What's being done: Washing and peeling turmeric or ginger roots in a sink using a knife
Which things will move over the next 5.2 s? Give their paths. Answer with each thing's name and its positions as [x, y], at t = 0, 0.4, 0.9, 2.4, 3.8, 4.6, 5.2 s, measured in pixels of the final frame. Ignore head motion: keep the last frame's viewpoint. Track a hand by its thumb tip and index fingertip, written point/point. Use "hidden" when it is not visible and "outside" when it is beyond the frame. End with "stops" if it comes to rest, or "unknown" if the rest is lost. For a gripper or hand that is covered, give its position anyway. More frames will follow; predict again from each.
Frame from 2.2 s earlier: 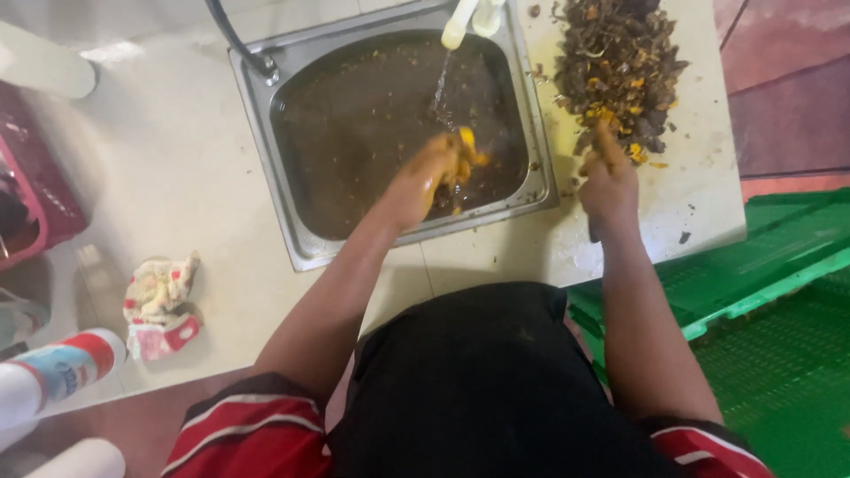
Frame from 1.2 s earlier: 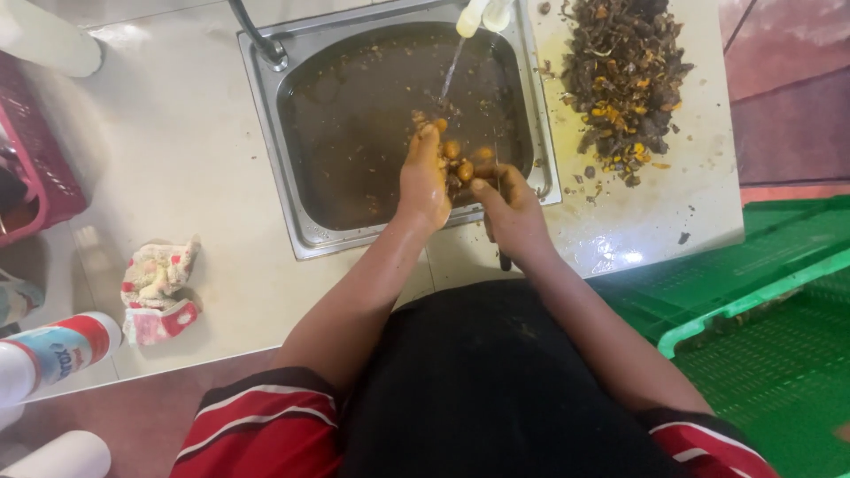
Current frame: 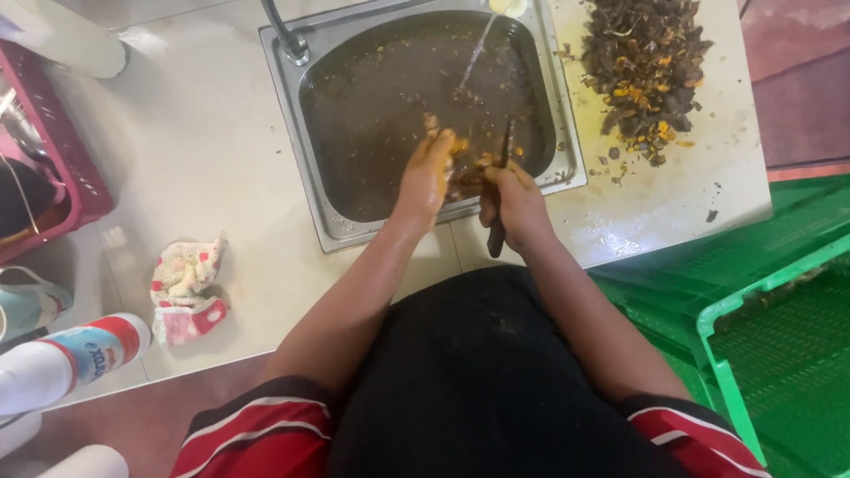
black-handled knife: [502, 183] [505, 174] [509, 195] [500, 190] [626, 157] [484, 171] [603, 187]
knobbly turmeric root: [458, 159] [458, 159] [424, 169] [428, 166] [437, 166] [450, 184] [440, 171]
left hand: [458, 132]/[461, 139] [484, 172]/[464, 163] [402, 134]/[433, 149] [415, 129]/[442, 141] [427, 130]/[461, 134] [455, 149]/[463, 177] [439, 145]/[452, 157]
right hand: [487, 172]/[479, 182] [487, 152]/[481, 162] [475, 155]/[503, 127] [490, 175]/[481, 150] [632, 134]/[646, 106] [489, 178]/[480, 145] [589, 147]/[596, 120]

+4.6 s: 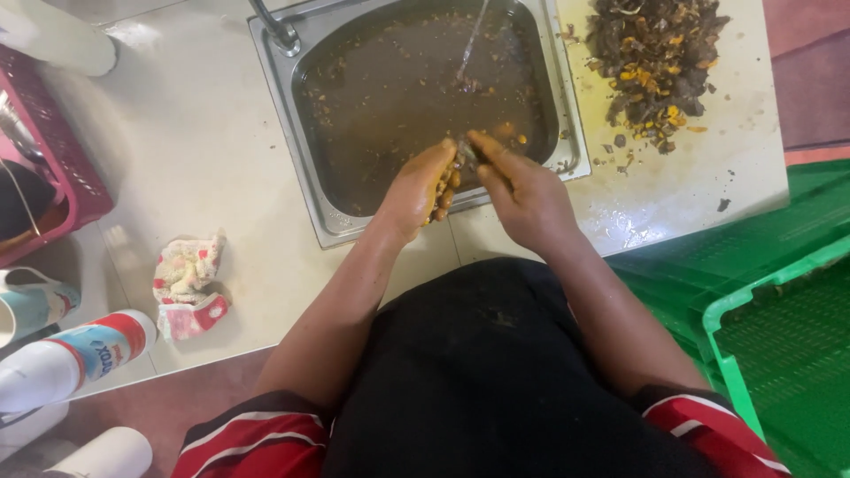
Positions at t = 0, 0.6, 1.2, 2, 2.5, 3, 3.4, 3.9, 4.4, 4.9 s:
black-handled knife: [478, 166] [605, 179] [458, 217] [571, 194] [481, 211] [462, 214] [466, 219] [472, 190] [456, 197] [460, 198]
knobbly turmeric root: [445, 179] [435, 165] [438, 161] [437, 155] [446, 153] [449, 157] [448, 157] [463, 162] stops
left hand: [449, 143]/[458, 172] [433, 138]/[448, 150] [444, 131]/[461, 115] [430, 133]/[440, 144] [445, 122]/[456, 139] [449, 124]/[461, 146] [446, 131]/[475, 137] [462, 135]/[467, 155] [465, 143]/[471, 163] [460, 141]/[465, 159]
right hand: [484, 174]/[474, 139] [591, 138]/[599, 108] [458, 223]/[444, 185] [570, 172]/[561, 151] [478, 221]/[472, 173] [464, 219]/[445, 182] [469, 231]/[453, 185] [469, 201]/[470, 193] [456, 207]/[459, 202] [449, 209]/[462, 213]

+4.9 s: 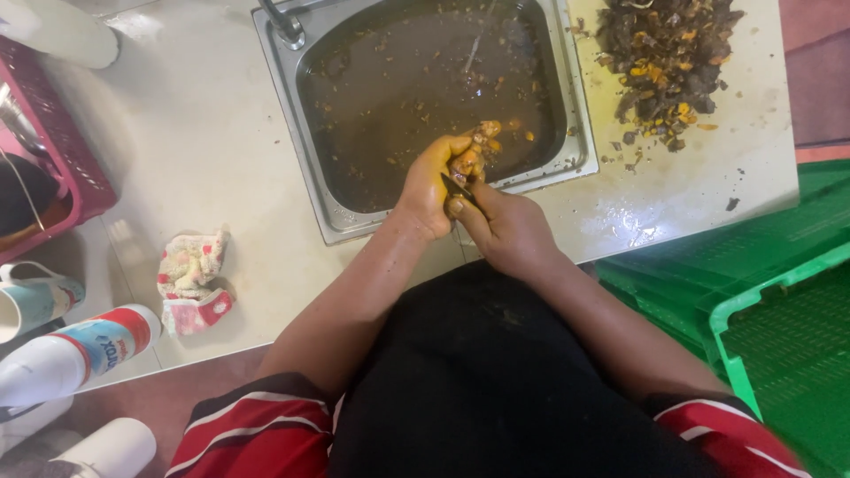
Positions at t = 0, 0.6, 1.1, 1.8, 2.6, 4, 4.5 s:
black-handled knife: [466, 195] [659, 150] [488, 191] [478, 190] hidden [473, 216] [489, 197]
left hand: [467, 137]/[472, 155] [462, 136]/[459, 155] [463, 123]/[466, 145] [475, 133]/[480, 153] [471, 134]/[471, 155] [470, 135]/[491, 143] [446, 121]/[465, 135]
right hand: [455, 207]/[468, 210] [630, 139]/[692, 108] [493, 204]/[481, 178] [475, 202]/[474, 201] [525, 164]/[527, 196] [474, 221]/[467, 199] [498, 201]/[486, 176]

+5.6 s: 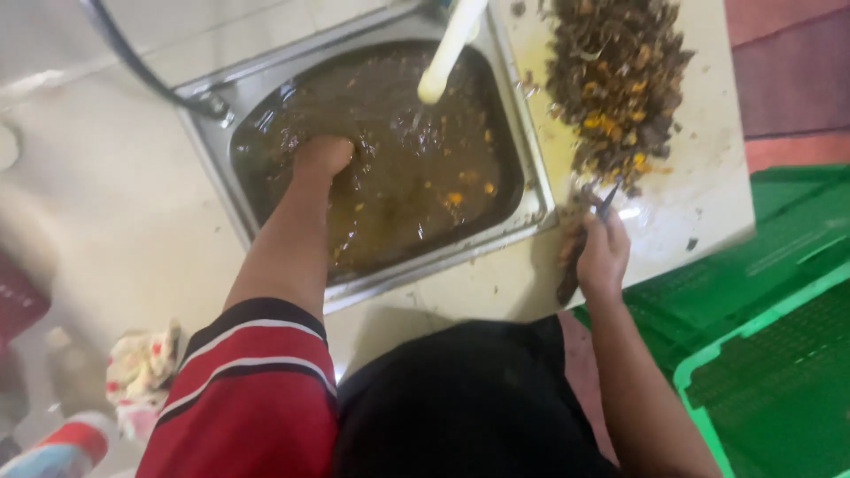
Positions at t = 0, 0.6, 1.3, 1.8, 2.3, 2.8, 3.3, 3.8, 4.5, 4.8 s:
black-handled knife: [587, 242] [592, 245] [589, 241] [560, 240] [522, 223] [542, 212] [604, 212] [528, 228] [573, 253] [578, 246]
long slender turmeric root: hidden hidden hidden [439, 173] [448, 196] [476, 196] [460, 172] [443, 195] hidden hidden
left hand: [343, 148]/[339, 157] [449, 142]/[424, 154] [448, 160]/[421, 157] [442, 190]/[429, 179] [445, 217]/[440, 217] [473, 215]/[466, 207] [451, 183]/[443, 215] [441, 198]/[450, 218] [408, 193]/[405, 182] [466, 225]/[447, 187]
right hand: [595, 218]/[590, 206] [598, 220]/[587, 204] [596, 212]/[588, 198] [572, 215]/[555, 189] [512, 214]/[495, 174] [537, 212]/[518, 183] [602, 150]/[602, 130] [514, 216]/[514, 178] [575, 218]/[570, 201] [584, 220]/[574, 205]

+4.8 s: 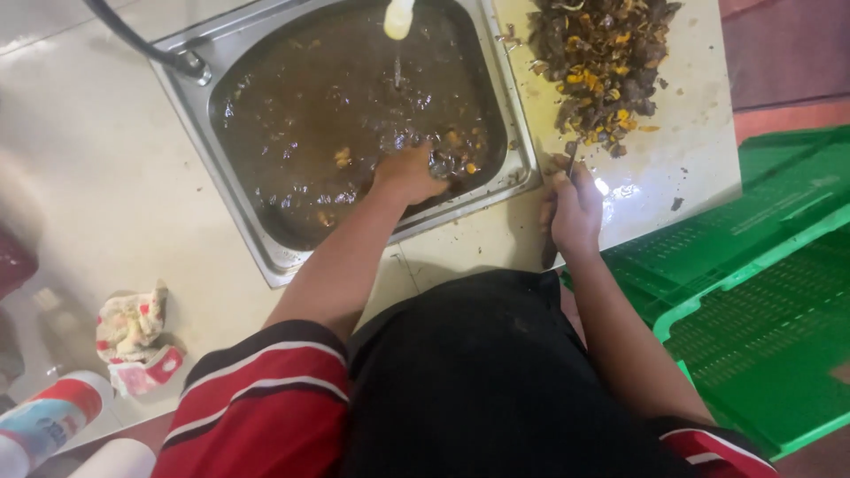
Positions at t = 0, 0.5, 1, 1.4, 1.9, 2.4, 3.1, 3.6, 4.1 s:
black-handled knife: [559, 206] [560, 204] [530, 226] [468, 191] [551, 211] [525, 197] [493, 200] [455, 193] [511, 200]
handful of turmeric pieces: hidden [404, 180] [410, 179] [422, 177] [408, 149] hidden hidden hidden hidden
short turmeric root: hidden hidden hidden hidden hidden [409, 155] [405, 161] [427, 167] [425, 163]
left hand: [450, 189]/[431, 153] [400, 151]/[410, 144] [400, 144]/[424, 149] [413, 140]/[430, 152] [389, 120]/[389, 115] [400, 136]/[413, 119] [388, 119]/[420, 164] [419, 134]/[443, 159] [402, 130]/[439, 161]
right hand: [564, 178]/[555, 165] [566, 178]/[559, 167] [517, 180]/[512, 159] [455, 195]/[448, 156] [538, 169]/[560, 111] [517, 171]/[531, 124] [476, 195]/[467, 132] [451, 196]/[439, 145] [504, 162]/[485, 171]

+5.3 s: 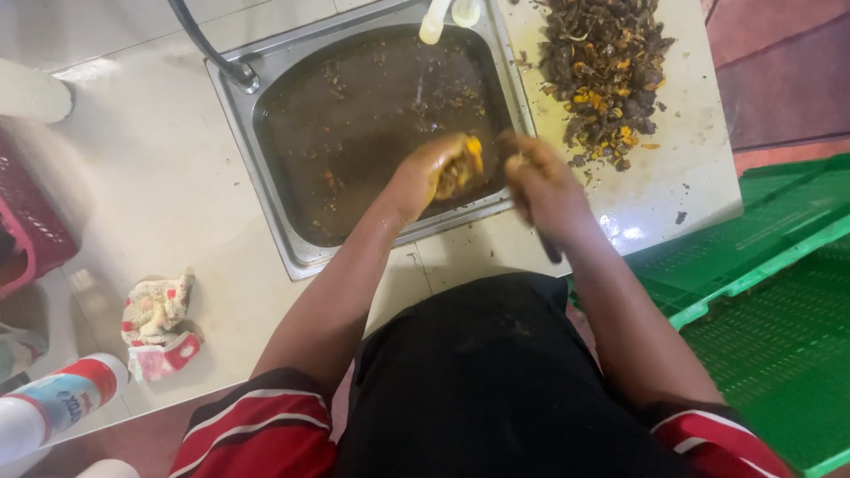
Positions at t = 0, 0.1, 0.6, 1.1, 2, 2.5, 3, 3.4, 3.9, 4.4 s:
black-handled knife: [531, 206] [561, 192] [474, 197] [490, 214] [494, 186] [516, 211] [572, 212] [574, 204] [581, 206] [583, 206]
short turmeric root: [461, 165] [448, 150] [454, 138] [460, 153] [466, 169] [472, 171] hidden hidden hidden hidden
left hand: [464, 140]/[475, 168] [441, 122]/[459, 147] [442, 113]/[466, 136] [449, 129]/[474, 142] [465, 133]/[473, 162] [468, 140]/[484, 154] [374, 146]/[366, 141] [383, 121]/[374, 126] [438, 122]/[427, 125] [460, 121]/[450, 135]
right hand: [515, 163]/[501, 141] [544, 161]/[560, 123] [474, 187]/[465, 155] [483, 181]/[476, 164] [482, 181]/[477, 151] [507, 169]/[502, 142] [571, 184]/[575, 162] [578, 181]/[571, 186] [585, 186]/[575, 183] [587, 186]/[578, 183]

